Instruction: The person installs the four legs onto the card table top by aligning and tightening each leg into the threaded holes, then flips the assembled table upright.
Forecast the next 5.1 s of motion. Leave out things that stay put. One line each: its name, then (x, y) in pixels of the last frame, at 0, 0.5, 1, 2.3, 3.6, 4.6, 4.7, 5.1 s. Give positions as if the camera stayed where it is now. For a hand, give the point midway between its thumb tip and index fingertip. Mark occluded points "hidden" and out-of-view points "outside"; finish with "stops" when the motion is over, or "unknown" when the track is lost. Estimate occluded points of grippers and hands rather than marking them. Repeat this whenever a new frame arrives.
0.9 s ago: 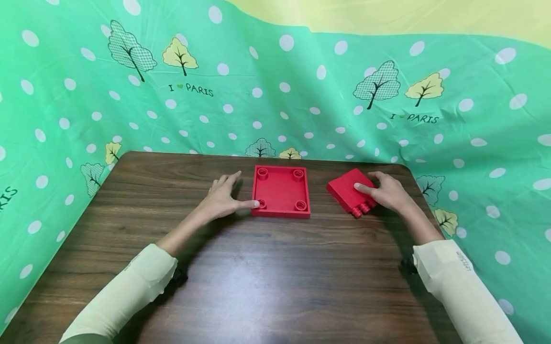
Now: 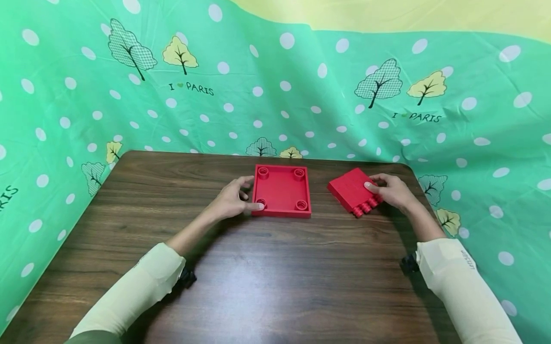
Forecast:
red table leg: (368, 184) (369, 185) (370, 185) (370, 183) (371, 177) (356, 171) (354, 171) (348, 169)
right hand: (378, 181) (380, 182) (382, 182) (381, 182) (385, 170) (368, 169) (367, 169) (361, 167)

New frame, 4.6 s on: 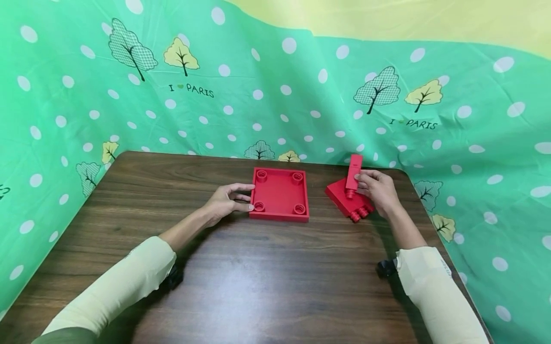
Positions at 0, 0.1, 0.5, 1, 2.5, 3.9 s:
red table leg: (354, 175) (352, 175) (346, 173) (334, 171) (299, 164) (276, 159)
right hand: (366, 173) (365, 173) (359, 171) (346, 168) (312, 160) (289, 157)

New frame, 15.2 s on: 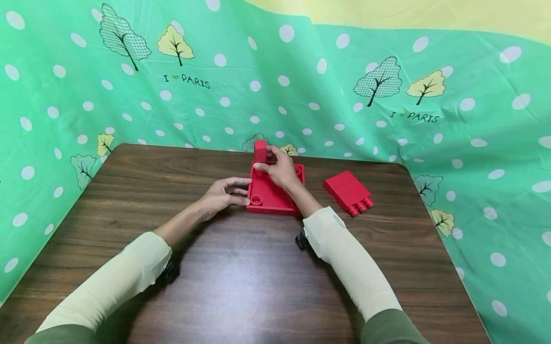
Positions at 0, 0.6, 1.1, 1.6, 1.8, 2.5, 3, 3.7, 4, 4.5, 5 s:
right hand: (266, 157) (267, 159) (267, 159) (267, 160) (267, 161) (301, 162) (336, 168) (365, 180) (368, 182) (376, 184) (371, 175)

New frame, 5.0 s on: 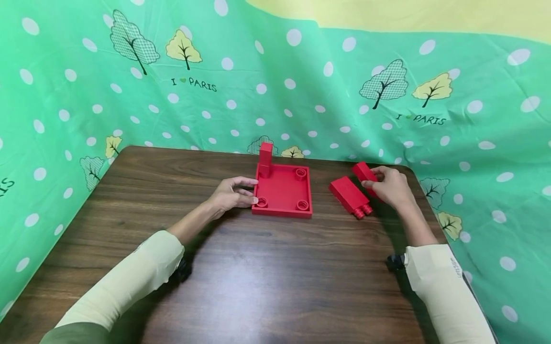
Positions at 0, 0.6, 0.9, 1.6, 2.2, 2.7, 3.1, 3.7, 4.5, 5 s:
red table leg: (368, 181) (352, 167) (337, 163) (316, 159) (308, 157) (307, 160) stops
right hand: (377, 177) (361, 160) (346, 159) (326, 156) (318, 155) (317, 159) (312, 159) (311, 159) (314, 162) (309, 158)

